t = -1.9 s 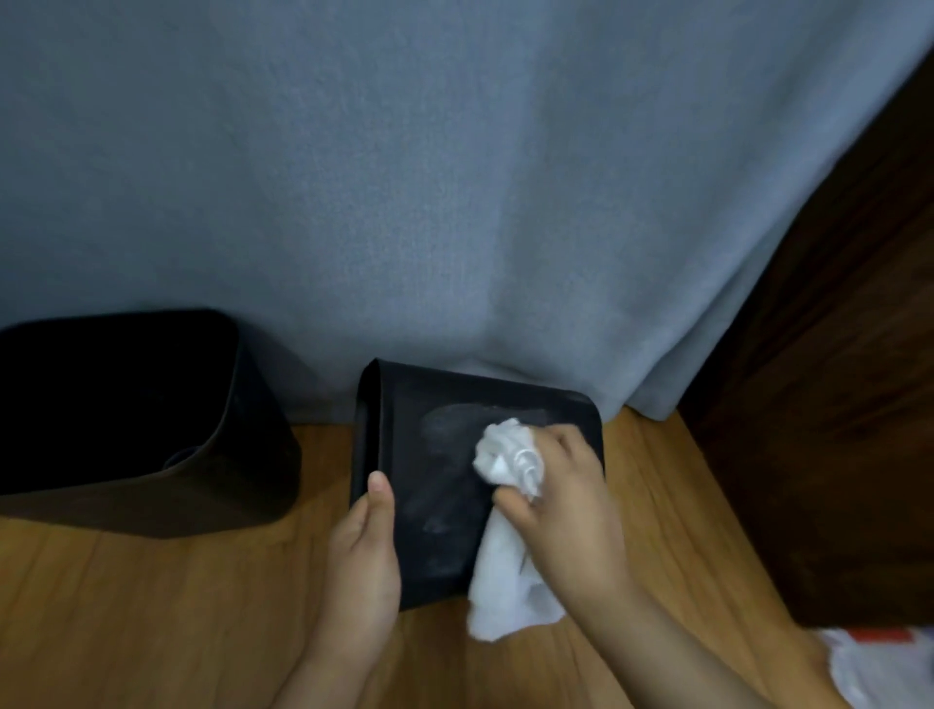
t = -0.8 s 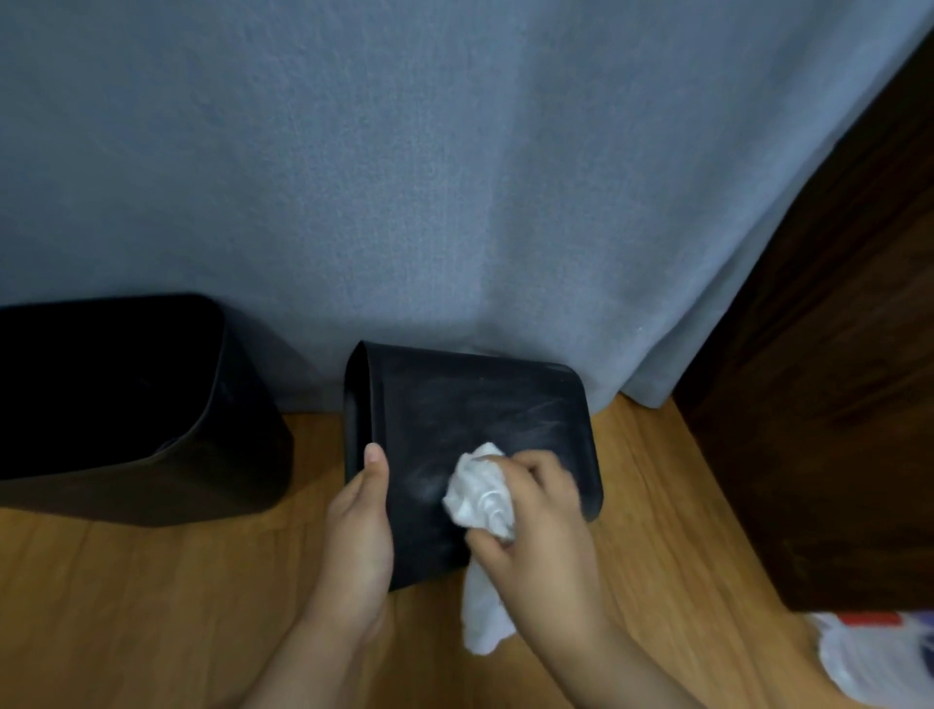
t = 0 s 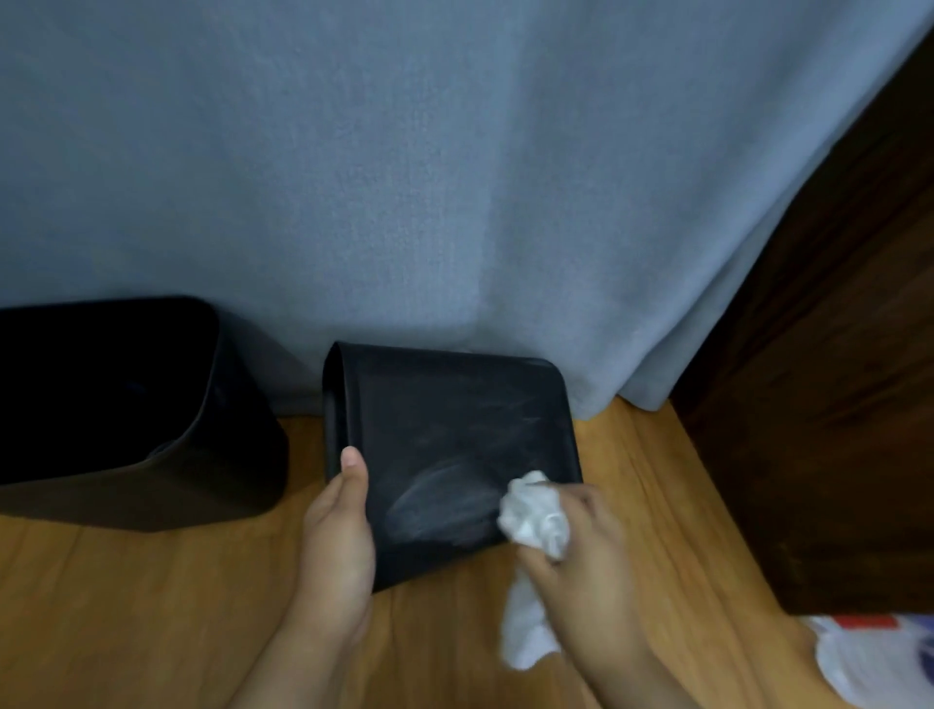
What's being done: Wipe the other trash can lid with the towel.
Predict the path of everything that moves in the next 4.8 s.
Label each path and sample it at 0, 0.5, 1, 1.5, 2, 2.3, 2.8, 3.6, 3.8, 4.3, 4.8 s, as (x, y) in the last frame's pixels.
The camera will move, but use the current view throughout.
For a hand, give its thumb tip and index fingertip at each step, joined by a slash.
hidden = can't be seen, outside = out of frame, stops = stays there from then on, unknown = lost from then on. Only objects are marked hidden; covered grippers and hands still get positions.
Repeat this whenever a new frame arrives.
black plastic trash can: (447, 458) (451, 470) (449, 474) (449, 477) (463, 486) (460, 490) (467, 491) (467, 494) (462, 495) (467, 493) (453, 491)
white towel: (531, 553) (492, 571) (523, 494) (505, 502) (533, 371) (483, 464) (408, 468) (604, 468) (484, 477) (481, 499) (578, 497)
left hand: (354, 439)/(400, 443) (348, 451)/(389, 454) (355, 452)/(401, 458) (359, 458)/(398, 460) (365, 460)/(408, 464) (368, 465)/(407, 470) (364, 463)/(403, 464) (360, 474)/(406, 482) (365, 467)/(412, 489) (365, 463)/(411, 482) (376, 468)/(405, 467)
right hand: (524, 542)/(524, 491) (488, 558)/(487, 504) (513, 435)/(533, 418) (543, 408)/(529, 445) (496, 390)/(523, 376) (454, 436)/(494, 383) (400, 466)/(405, 374) (596, 411)/(616, 384) (492, 457)/(493, 395) (475, 488)/(473, 421) (569, 453)/(588, 415)

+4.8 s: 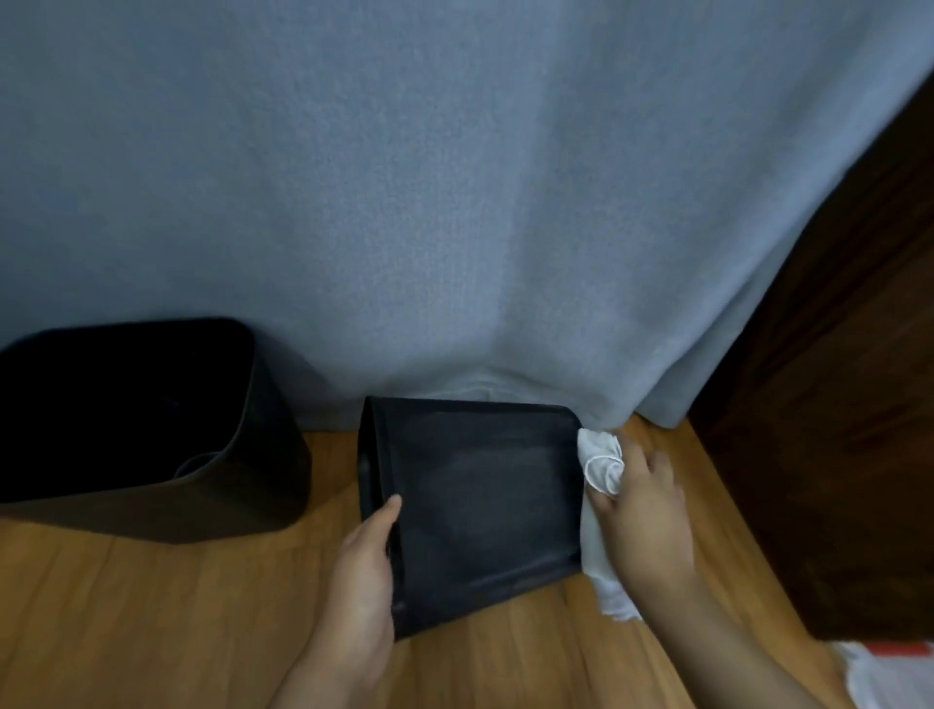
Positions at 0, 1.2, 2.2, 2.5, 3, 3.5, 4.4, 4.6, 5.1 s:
black plastic trash can: (476, 507) (480, 501) (473, 507) (490, 502) (483, 499) (482, 495) (488, 504) (454, 524) (484, 511)
white towel: (598, 515) (623, 540) (621, 550) (481, 487) (603, 513) (591, 536) (518, 485) (542, 485) (493, 488)
left hand: (401, 484)/(428, 483) (399, 479)/(428, 482) (383, 475)/(409, 476) (403, 483)/(433, 500) (406, 481)/(431, 519) (458, 484)/(468, 491) (416, 465)/(442, 452) (401, 461)/(435, 456) (416, 462)/(452, 470)
right hand: (589, 470)/(607, 433) (620, 493)/(630, 457) (614, 519)/(627, 471) (466, 458)/(470, 393) (590, 455)/(614, 428) (569, 484)/(593, 437) (544, 520)/(497, 445) (639, 470)/(611, 445) (451, 479)/(528, 425)

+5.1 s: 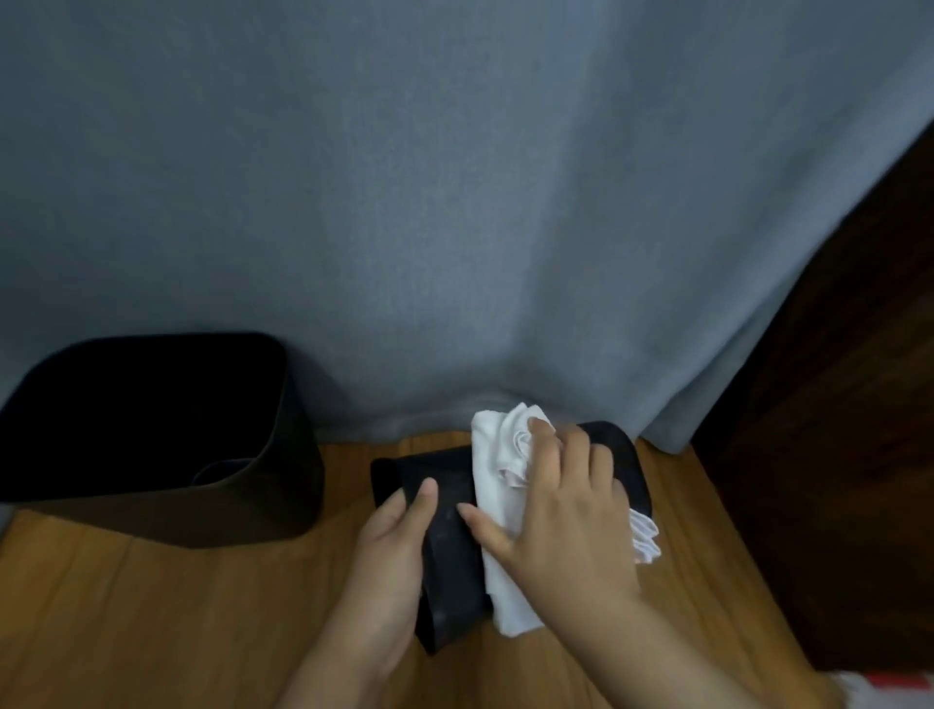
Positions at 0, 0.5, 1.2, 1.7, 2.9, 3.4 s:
black plastic trash can: (499, 526) (514, 513) (505, 517) (502, 517) (506, 496) (476, 489)
white towel: (508, 504) (435, 494) (588, 479) (593, 481) (463, 566) (557, 521)
left hand: (437, 477)/(469, 486) (433, 499)/(457, 471) (421, 461)/(470, 464) (413, 459)/(472, 468) (390, 449)/(450, 462) (393, 493)/(423, 479)
right hand: (470, 494)/(541, 445) (448, 545)/(435, 462) (584, 465)/(593, 415) (592, 462)/(596, 416) (481, 613)/(454, 545) (556, 524)/(561, 460)

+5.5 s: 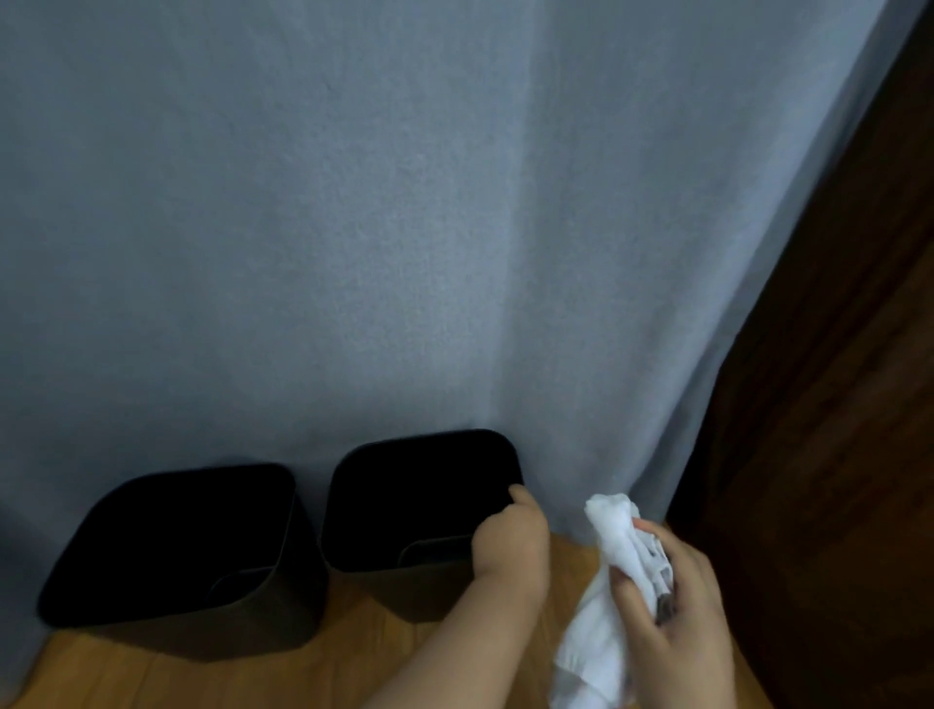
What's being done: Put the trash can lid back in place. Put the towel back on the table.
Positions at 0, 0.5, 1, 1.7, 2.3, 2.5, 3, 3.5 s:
white towel: (610, 596) (608, 614) (523, 553) (366, 502) hidden hidden hidden hidden
right hand: (612, 578)/(621, 517) (610, 565)/(628, 524) (521, 515)/(535, 462) (450, 397)/(419, 423) unknown

